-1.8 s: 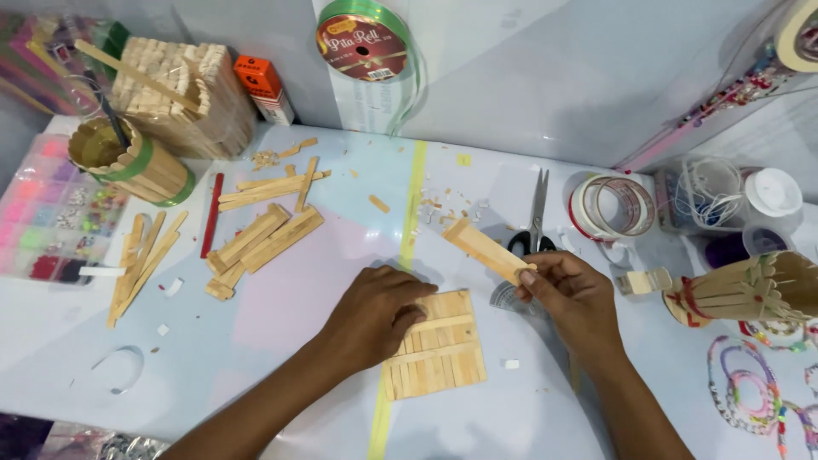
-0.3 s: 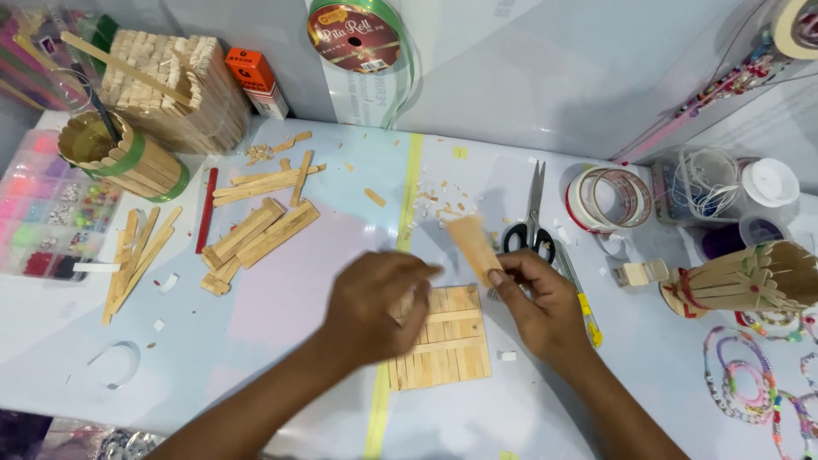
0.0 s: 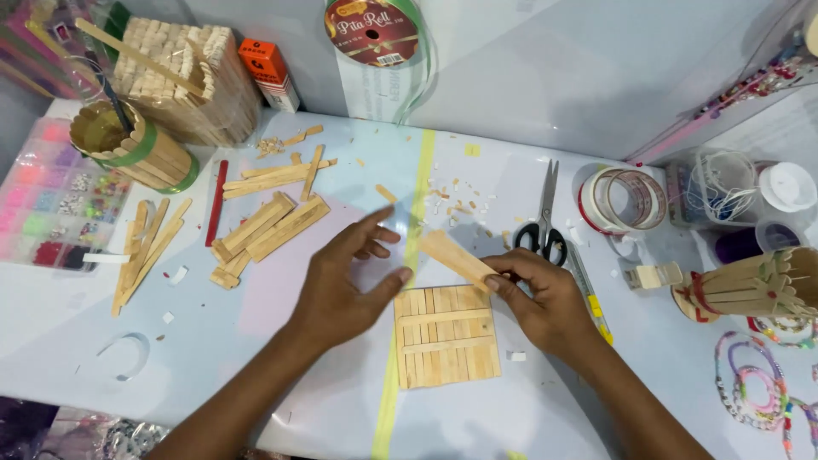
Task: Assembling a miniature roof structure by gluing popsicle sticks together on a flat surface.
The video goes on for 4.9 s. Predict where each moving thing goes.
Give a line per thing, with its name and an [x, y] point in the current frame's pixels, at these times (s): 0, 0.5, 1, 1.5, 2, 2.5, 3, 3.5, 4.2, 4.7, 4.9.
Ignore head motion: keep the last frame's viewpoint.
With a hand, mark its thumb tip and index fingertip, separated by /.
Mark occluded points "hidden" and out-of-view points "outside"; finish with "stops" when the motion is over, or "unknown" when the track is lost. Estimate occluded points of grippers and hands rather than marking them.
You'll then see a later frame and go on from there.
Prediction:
narrow popsicle-stick panel: [459, 261] [454, 260] [455, 259] [449, 269] [469, 250] [447, 275] [439, 276] [442, 272] [439, 277] [447, 279] [447, 279]
left hand: [404, 273]/[388, 212] [450, 269]/[438, 280] [447, 270]/[444, 276] [384, 263]/[398, 245] [384, 319]/[369, 299] [415, 337]/[402, 314] [388, 299]/[391, 275] [395, 295]/[398, 280] [397, 288]/[399, 280] stops
right hand: [492, 278]/[477, 264] [482, 290]/[476, 271] [489, 287]/[481, 280] [489, 272]/[476, 263] [503, 269]/[499, 251] [491, 282]/[478, 269] stops

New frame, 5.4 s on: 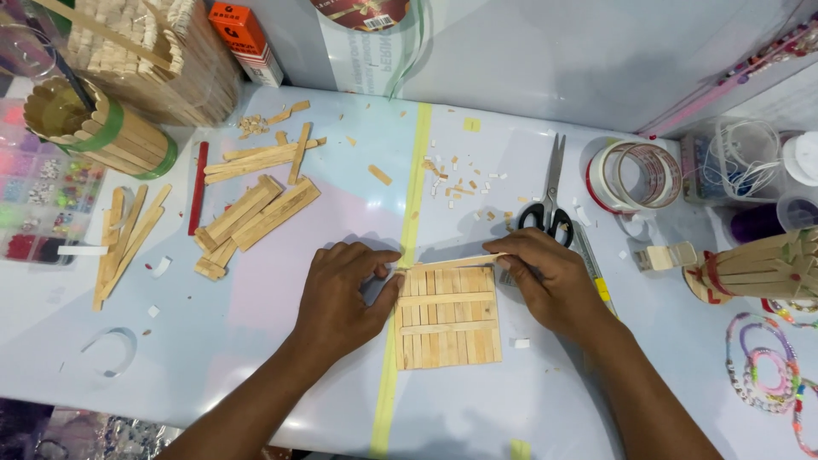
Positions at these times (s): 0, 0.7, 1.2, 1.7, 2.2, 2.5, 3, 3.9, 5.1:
left hand: [396, 279]/[398, 261] [393, 279]/[396, 257] [393, 280]/[397, 259] [392, 277]/[399, 270] [394, 277]/[398, 272] [394, 277]/[398, 271] [392, 277]/[399, 270] [428, 278]/[439, 260] [416, 272]/[405, 290]
right hand: [507, 255]/[485, 248] [504, 251]/[483, 239] [491, 259]/[471, 250] [496, 265]/[473, 254] [497, 262]/[474, 248] [496, 267]/[475, 256] [495, 270]/[473, 258] [493, 273]/[470, 258] [262, 206]/[239, 193]

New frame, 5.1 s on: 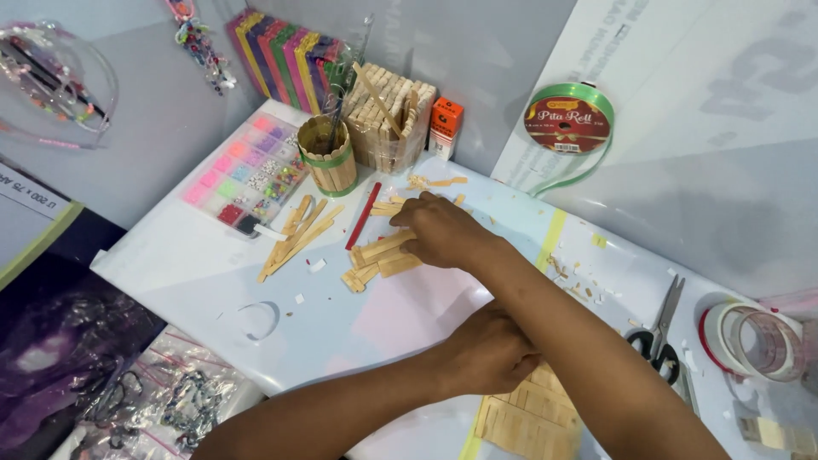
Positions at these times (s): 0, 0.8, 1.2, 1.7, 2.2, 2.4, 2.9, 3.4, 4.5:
narrow popsicle-stick panel: [387, 245] [404, 253] [616, 338] [629, 432] [606, 441] [604, 440] [602, 437] stops
left hand: [535, 350]/[519, 362] [537, 354]/[544, 357] [543, 365]/[553, 360] stops
right hand: [411, 246]/[395, 230] [430, 241]/[426, 244] [630, 328]/[615, 313] [629, 424]/[636, 401] [606, 433]/[613, 405] [602, 429]/[609, 403] [595, 422]/[612, 376] [593, 421]/[599, 376] [592, 422]/[596, 377]

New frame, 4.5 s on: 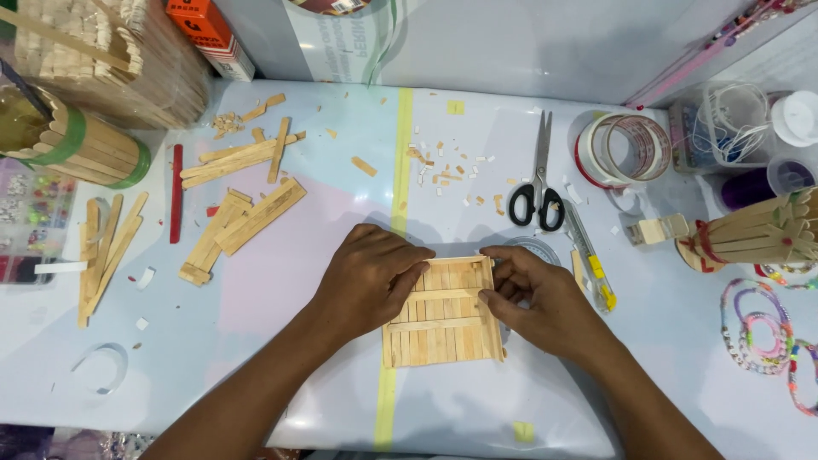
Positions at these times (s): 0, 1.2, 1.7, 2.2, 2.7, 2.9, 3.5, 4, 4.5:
right hand: [490, 299]/[483, 253] [491, 298]/[484, 252] [488, 298]/[484, 253] [487, 298]/[483, 253] [484, 299]/[480, 253] [482, 301]/[481, 255] [481, 298]/[481, 253] [492, 268]/[478, 252] [479, 266]/[471, 250]

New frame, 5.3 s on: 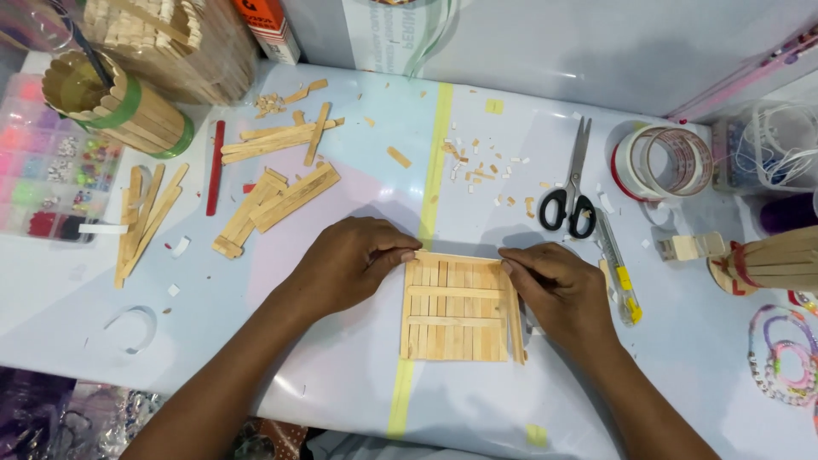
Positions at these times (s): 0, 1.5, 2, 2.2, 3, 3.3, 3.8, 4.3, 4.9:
left hand: [406, 251]/[419, 246] [427, 321]/[424, 292] [428, 319]/[424, 292] [428, 319]/[424, 292] [428, 319]/[424, 292] [407, 289]/[410, 269] [416, 251]/[432, 246] stops
right hand: [509, 264]/[500, 252] [497, 267]/[487, 256] [494, 264]/[487, 255] [493, 265]/[488, 254] [493, 264]/[487, 257] [495, 266]/[485, 258] [493, 260]/[483, 255] [529, 243]/[511, 240] [514, 258]/[501, 251]

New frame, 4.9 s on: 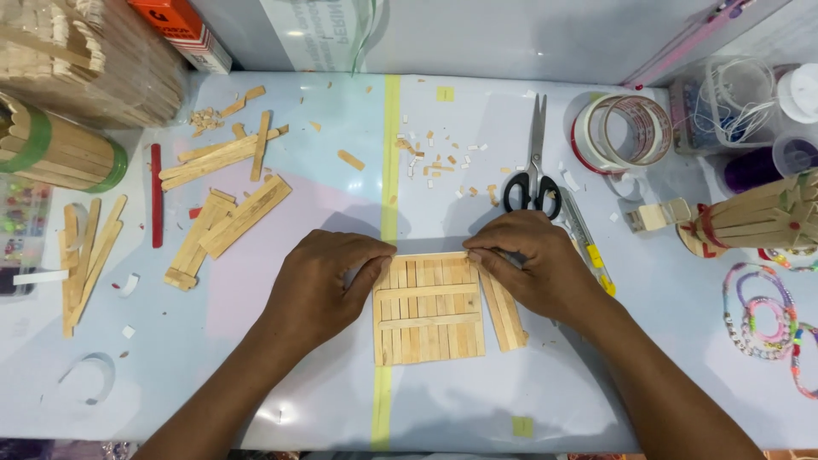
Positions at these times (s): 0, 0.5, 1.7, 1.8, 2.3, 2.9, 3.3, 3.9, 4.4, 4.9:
narrow popsicle-stick panel: [501, 304] [501, 304] [489, 308] [485, 311] [486, 312] [483, 314] stops
left hand: [374, 260]/[392, 252] [400, 263]/[416, 255] [402, 267]/[417, 260] stops
right hand: [477, 252]/[462, 248] [479, 254]/[464, 245] [488, 288]/[499, 299] [485, 291]/[496, 304] [483, 294]/[497, 308] [478, 296]/[492, 311] [478, 296]/[490, 310] [483, 300]/[496, 313] [485, 303]/[499, 319] [476, 300]/[494, 312]

